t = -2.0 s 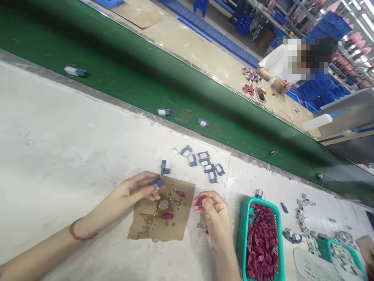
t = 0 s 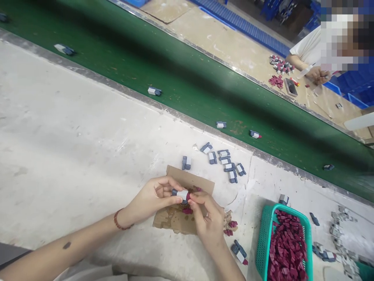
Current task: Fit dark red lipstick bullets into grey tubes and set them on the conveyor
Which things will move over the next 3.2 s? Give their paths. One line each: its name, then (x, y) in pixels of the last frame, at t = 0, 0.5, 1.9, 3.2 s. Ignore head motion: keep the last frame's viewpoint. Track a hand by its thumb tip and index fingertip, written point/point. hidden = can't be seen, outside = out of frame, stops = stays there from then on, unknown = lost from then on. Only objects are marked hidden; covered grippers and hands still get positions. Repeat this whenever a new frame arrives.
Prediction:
grey tube with white band: (181, 194) (209, 155) (226, 123) (226, 123)
grey tube with white band: (221, 125) (221, 125) (237, 138) (181, 190)
dark red lipstick bullet: (188, 197) (217, 159) hidden (250, 135)
dark red lipstick bullet: (233, 224) hidden (215, 199) (197, 197)
left hand: (185, 197)/(178, 192) (211, 158)/(205, 152) (240, 147)/(241, 139) (189, 195)/(185, 189)
right hand: (193, 200)/(187, 203) (246, 223)/(239, 212) (221, 206)/(215, 201) (203, 196)/(200, 196)

